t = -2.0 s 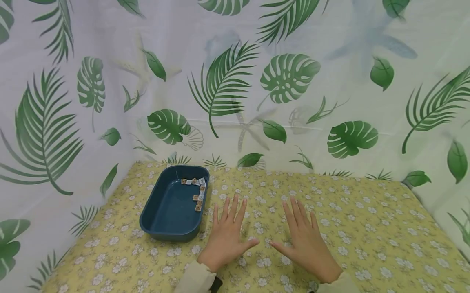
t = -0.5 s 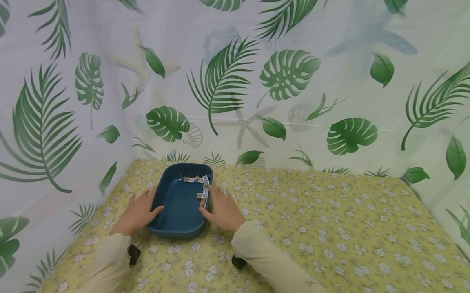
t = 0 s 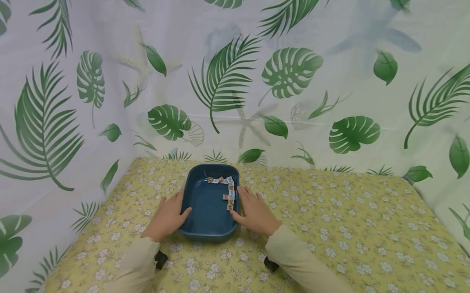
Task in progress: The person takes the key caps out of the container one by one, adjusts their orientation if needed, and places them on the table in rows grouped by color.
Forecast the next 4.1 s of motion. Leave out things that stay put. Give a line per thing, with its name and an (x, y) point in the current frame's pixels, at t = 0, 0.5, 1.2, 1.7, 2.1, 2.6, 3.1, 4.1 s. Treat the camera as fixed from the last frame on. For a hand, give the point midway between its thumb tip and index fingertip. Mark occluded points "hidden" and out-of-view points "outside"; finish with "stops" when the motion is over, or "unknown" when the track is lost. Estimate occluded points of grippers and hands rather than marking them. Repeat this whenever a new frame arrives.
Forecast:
dark blue plastic container: (210, 202) (243, 206) (251, 208) (251, 208) (260, 208) (274, 208) (281, 208) (281, 208)
cream key cap with orange picture: (225, 197) (254, 201) (262, 201) hidden hidden hidden hidden (244, 190)
cream key cap with orange picture: (231, 203) (260, 206) (269, 208) (269, 208) (276, 208) (289, 209) (297, 210) (297, 210)
cream key cap with orange picture: (230, 208) (260, 211) (269, 213) (269, 214) (276, 212) (289, 214) (297, 215) (297, 215)
cream key cap with orange picture: (231, 188) (257, 191) (267, 192) hidden hidden hidden hidden (294, 194)
left hand: (199, 193) (226, 199) (241, 189) (269, 195) (275, 196) (286, 194) (294, 195) (254, 189)
right hand: (241, 194) (270, 198) (282, 208) (285, 212) (293, 212) (306, 214) (314, 215) (314, 216)

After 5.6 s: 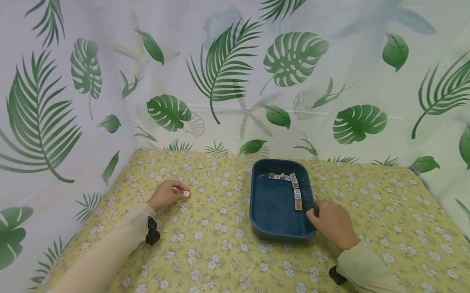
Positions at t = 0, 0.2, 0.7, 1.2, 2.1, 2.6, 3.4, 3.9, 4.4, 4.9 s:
cream key cap with orange picture: (187, 194) (186, 194) (185, 195) (195, 208) stops
cream key cap with orange picture: (298, 202) (298, 202) (298, 202) (298, 202) (301, 202) (300, 202) (301, 202) (301, 202) (300, 200) (298, 179)
left hand: (200, 191) (199, 191) (198, 193) (208, 205) (205, 201) (273, 170) (302, 193) (304, 197) (305, 197) (303, 180)

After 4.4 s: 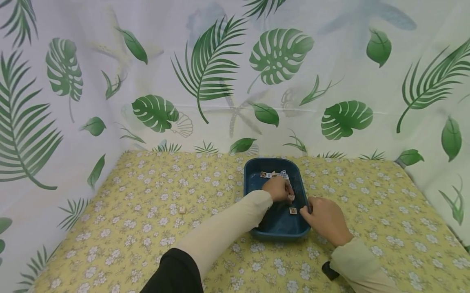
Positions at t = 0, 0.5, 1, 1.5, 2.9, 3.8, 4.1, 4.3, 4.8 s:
cream key cap with orange picture: (291, 198) (288, 177) (268, 177) (246, 179) (208, 187) (174, 204) stops
left hand: (295, 194) (292, 177) (277, 177) (255, 177) (218, 184) (188, 200) stops

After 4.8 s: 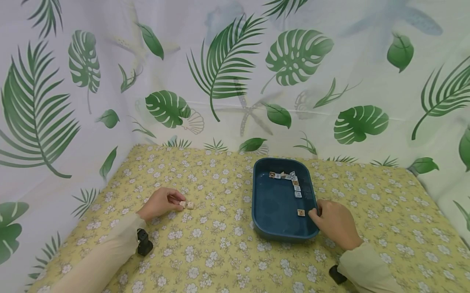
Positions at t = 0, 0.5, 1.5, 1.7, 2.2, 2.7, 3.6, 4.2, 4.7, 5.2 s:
cream key cap with orange picture: (301, 212) (301, 212) (301, 212) (301, 212) (301, 212) (303, 212) (290, 183) (256, 181) (240, 182) (214, 179)
left hand: (197, 200) (194, 195) (307, 186) (306, 198) (304, 205) (304, 208) (293, 184) (264, 179) (249, 180) (227, 177)

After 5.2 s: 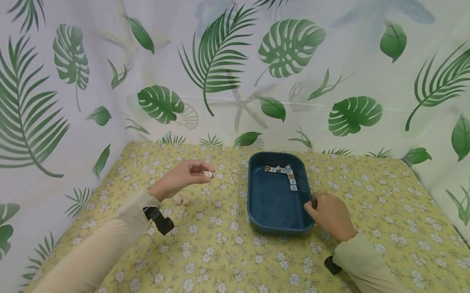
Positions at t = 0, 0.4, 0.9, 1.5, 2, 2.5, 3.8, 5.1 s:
cream key cap with orange picture: (209, 174) (198, 179) (196, 191) (195, 200) (194, 201) (194, 201) hidden (194, 201)
left hand: (222, 172) (213, 179) (209, 190) (208, 198) (208, 198) (207, 198) (294, 166) (296, 176)

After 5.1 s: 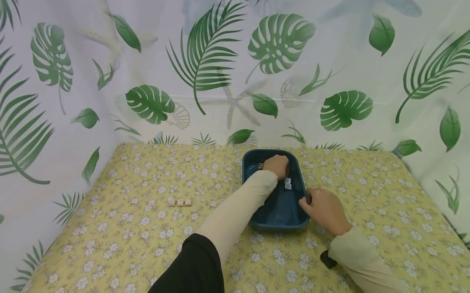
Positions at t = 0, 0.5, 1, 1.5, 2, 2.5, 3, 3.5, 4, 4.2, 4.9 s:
cream key cap with orange picture: hidden hidden (279, 161) (251, 168) (232, 172) (218, 171) (215, 175) (211, 176) (197, 186) (195, 193) (196, 200)
left hand: (290, 172) (290, 168) (286, 159) (260, 167) (242, 169) (230, 170) (226, 173) (222, 175) (209, 185) (207, 191) (207, 198)

